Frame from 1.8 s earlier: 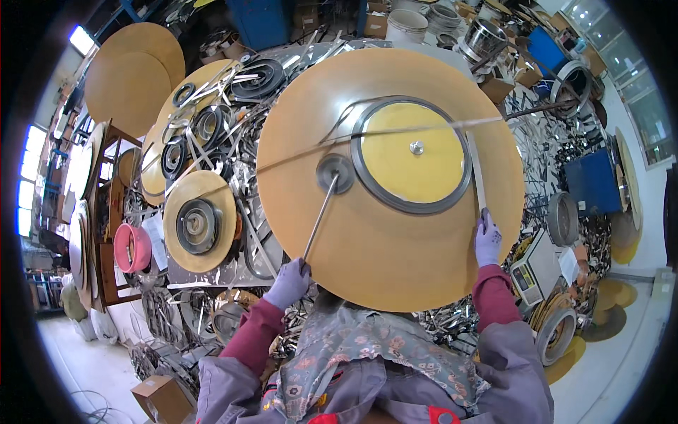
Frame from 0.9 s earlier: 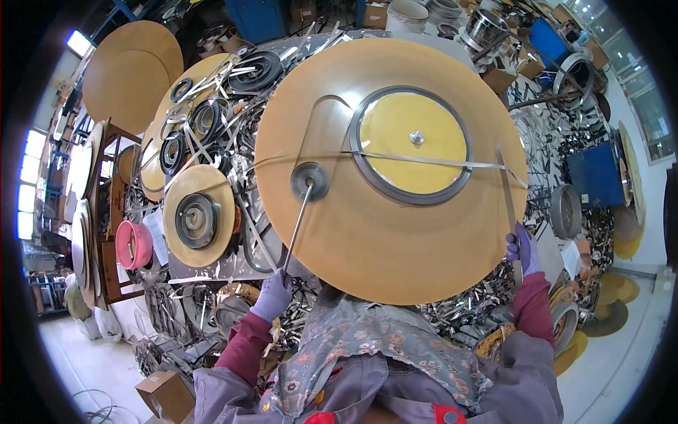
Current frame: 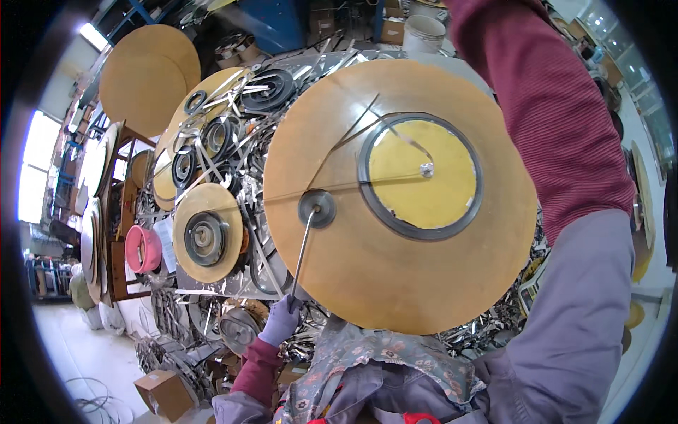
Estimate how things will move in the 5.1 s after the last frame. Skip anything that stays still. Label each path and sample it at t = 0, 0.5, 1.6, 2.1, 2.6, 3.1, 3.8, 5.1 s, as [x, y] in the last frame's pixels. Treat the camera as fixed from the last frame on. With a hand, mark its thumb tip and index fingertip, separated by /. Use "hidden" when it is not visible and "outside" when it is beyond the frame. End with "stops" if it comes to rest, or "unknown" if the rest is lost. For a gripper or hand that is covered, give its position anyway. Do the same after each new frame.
metal rod with dark handle: [302, 254] [222, 215] [261, 258] hidden hidden hidden hidden hidden
long thin metal ribbon: [371, 181] [361, 183] [290, 123] [314, 122] stops
left hand: [298, 305]/[296, 304] [234, 254]/[227, 253] [258, 302]/[246, 286] [295, 214]/[296, 186] [357, 153]/[363, 134] [346, 153]/[356, 143] [348, 172]/[357, 156] [365, 217]/[364, 200]
right hand: outside [531, 202]/[540, 200] [173, 91]/[151, 72] [428, 319]/[439, 303] [463, 321]/[472, 307] [444, 304]/[456, 300] [440, 306]/[456, 305] [453, 289]/[457, 288]

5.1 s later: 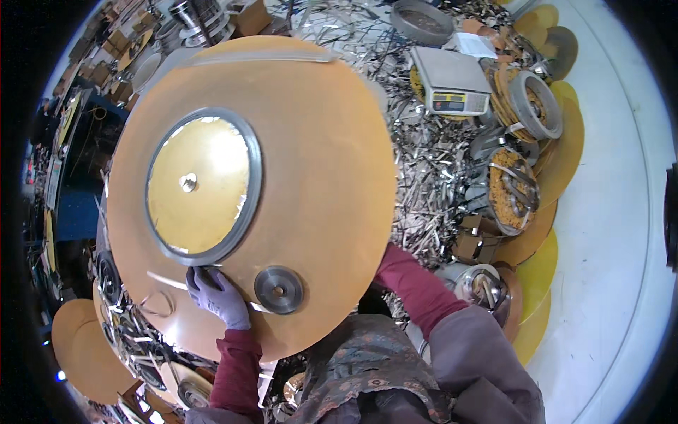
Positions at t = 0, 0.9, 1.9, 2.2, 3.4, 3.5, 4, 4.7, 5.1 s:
long flat metal blade: [263, 57] [263, 57] [263, 57] [263, 57] [263, 57] [263, 57] [263, 57] [197, 75] [208, 20]
white flanged metal ring: [536, 105] [536, 105] [536, 105] [536, 105] [523, 55] [494, 35] [204, 182] [203, 188] [191, 179]
white corded welding pen: hidden [278, 269] [405, 118] hidden hidden hidden hidden hidden hidden
left hand: [212, 272]/[197, 265] [246, 276]/[232, 255] [209, 359]/[189, 355] [212, 333]/[193, 326] [287, 175]/[257, 173] [278, 129]/[248, 130] [150, 214]/[139, 216] [156, 182]/[146, 171] [161, 162]/[156, 147]
right hand: [356, 202]/[363, 194] [314, 284]/[311, 271] [413, 151]/[415, 133] [381, 162]/[379, 157] [536, 92]/[531, 78] [529, 82]/[518, 66] [291, 140]/[275, 151] [203, 73]/[192, 57] [208, 21]/[204, 22]

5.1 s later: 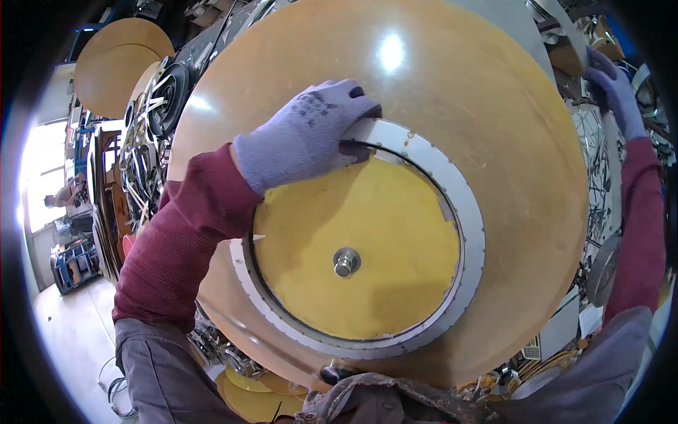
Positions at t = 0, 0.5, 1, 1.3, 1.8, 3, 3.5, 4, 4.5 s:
long flat metal blade: [581, 48] [486, 95] [482, 95] [469, 106] [538, 213] [508, 234] [435, 302] [326, 369] [277, 386]
dark wound steel ring: [356, 246] [356, 246] [356, 246] [350, 241] [353, 240] [355, 233] [336, 261] [258, 418] [275, 393]
white flanged metal ring: [358, 240] [357, 189] [339, 160] [341, 194] [353, 238] [349, 238] [324, 272] outside [267, 411]
left hand: [355, 149]/[374, 116] [351, 155]/[372, 120] [347, 156]/[366, 118] [351, 151]/[366, 117] [354, 151]/[359, 120] [283, 160]/[280, 139] [235, 203]/[241, 174] [174, 348]/[157, 331] [190, 374]/[208, 371]
right hand: [592, 70]/[586, 55] [496, 73]/[492, 61] [481, 73]/[470, 60] [460, 85]/[455, 70] [557, 204]/[561, 208] [510, 239]/[515, 232] [464, 275]/[486, 215] outside outside

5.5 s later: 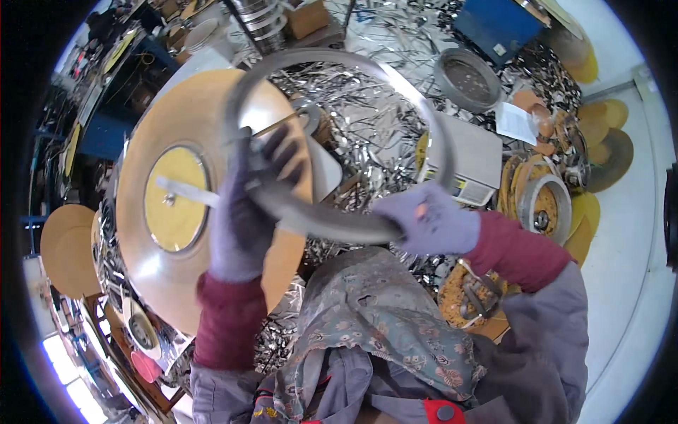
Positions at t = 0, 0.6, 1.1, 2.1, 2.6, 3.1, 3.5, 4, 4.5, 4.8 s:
dark wound steel ring: [339, 146] [478, 143] [469, 157] [468, 155] [468, 155] [469, 151] [474, 146] [495, 84] [466, 70] [469, 80]
white flanged metal ring: [339, 143] [478, 142] [470, 155] [469, 154] [469, 154] [470, 149] [475, 144] [495, 82] [465, 68] [468, 77]
left hand: [244, 160]/[258, 129] [533, 203]/[510, 177] [474, 227]/[463, 191] outside/[324, 394] [411, 181]/[407, 166] [435, 165]/[418, 155] [452, 158]/[438, 153] [459, 105]/[453, 103] [335, 228]/[327, 227] [312, 275]/[302, 276]
right hand: [393, 238]/[376, 215] [474, 180]/[476, 167] [454, 194]/[458, 180] [470, 260]/[473, 254] [508, 167]/[509, 165] [501, 162]/[499, 149] [458, 204]/[455, 187] [499, 119]/[498, 114] [455, 94]/[458, 89] [455, 100]/[457, 88]

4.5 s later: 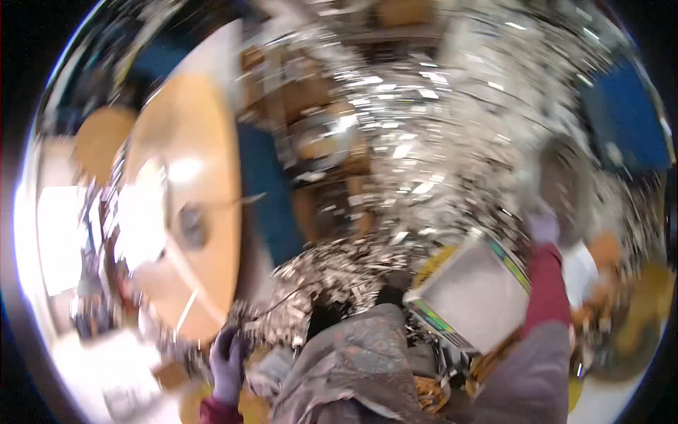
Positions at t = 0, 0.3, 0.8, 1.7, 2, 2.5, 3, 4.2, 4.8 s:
metal rod with dark handle: hidden hidden hidden hidden hidden [136, 272] [138, 252] [128, 237] [124, 233]
long flat metal blade: [191, 276] [191, 276] [191, 276] [107, 208] [109, 293] [114, 249] [116, 94] [607, 266] [63, 271]
small dark metal spool: [192, 226] [192, 226] [192, 226] [192, 226] [192, 226] [192, 226] [192, 226] [122, 205] [103, 222]
dark wound steel ring: [559, 191] [557, 199] [536, 210] [536, 210] [536, 210] [536, 210] [536, 210] [536, 210] hidden
white flanged metal ring: [559, 189] [558, 197] [534, 208] [534, 208] [534, 208] [534, 208] [534, 208] [534, 208] hidden
short metal strip offcut: [186, 311] [186, 311] [193, 303] [171, 298] [144, 241] [148, 290] hidden hidden hidden
left hand: [238, 340]/[238, 329] [217, 348]/[213, 341] [198, 310]/[182, 295] [167, 294]/[157, 277] [146, 258]/[137, 246] [147, 291]/[143, 282] [152, 279]/[151, 275] [139, 258]/[141, 255] [136, 254]/[138, 251]
right hand: [527, 209]/[536, 202] [525, 209]/[538, 194] [198, 277]/[193, 261] [182, 326]/[183, 313] [153, 310]/[150, 301] [133, 258]/[136, 257] [141, 123]/[148, 120] [495, 265]/[507, 260] [101, 217]/[109, 208]

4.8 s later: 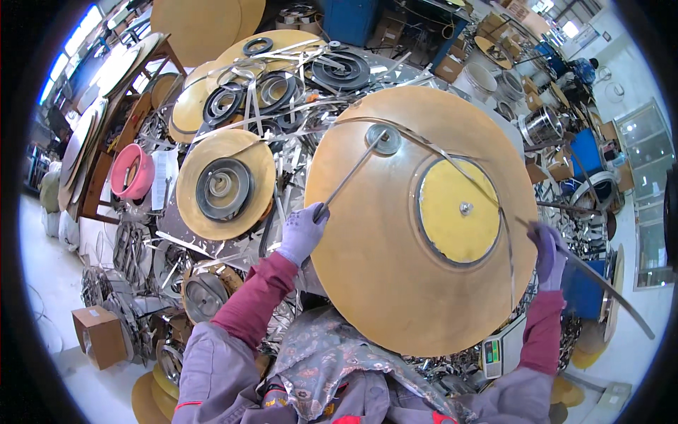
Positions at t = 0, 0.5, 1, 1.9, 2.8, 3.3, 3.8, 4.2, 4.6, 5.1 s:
metal rod with dark handle: [350, 175] [274, 114] [329, 98] [341, 166] [324, 258] [325, 255] [330, 219] [334, 209] [336, 214] [339, 220]
long flat metal blade: [593, 276] [455, 129] [412, 114] [572, 195] [478, 114] [549, 126] [576, 178] [557, 233] [499, 107] [546, 123]
small dark metal spool: [382, 139] [365, 134] [365, 134] [393, 130] [372, 214] [371, 209] [378, 180] [379, 170] [372, 171] [374, 173]
long thin metal ribbon: [392, 122] [392, 122] [333, 122] [424, 142] [389, 160] [410, 150] [408, 156] [402, 152] [373, 151] [387, 142]
left hand: [328, 214]/[323, 209] [252, 157]/[251, 144] [301, 129]/[294, 111] [309, 205]/[307, 190] [286, 306]/[287, 289] [289, 302]/[288, 288] [288, 263]/[290, 250] [297, 249]/[297, 243] [296, 265]/[293, 260] [304, 268]/[301, 263]
right hand: [542, 229]/[537, 225] [374, 148]/[367, 147] [342, 130]/[333, 127] [556, 184]/[553, 180] [429, 142]/[421, 136] [516, 146]/[515, 145] [531, 178]/[532, 175] [488, 265]/[484, 259] [446, 147]/[441, 140] [509, 125]/[506, 122]

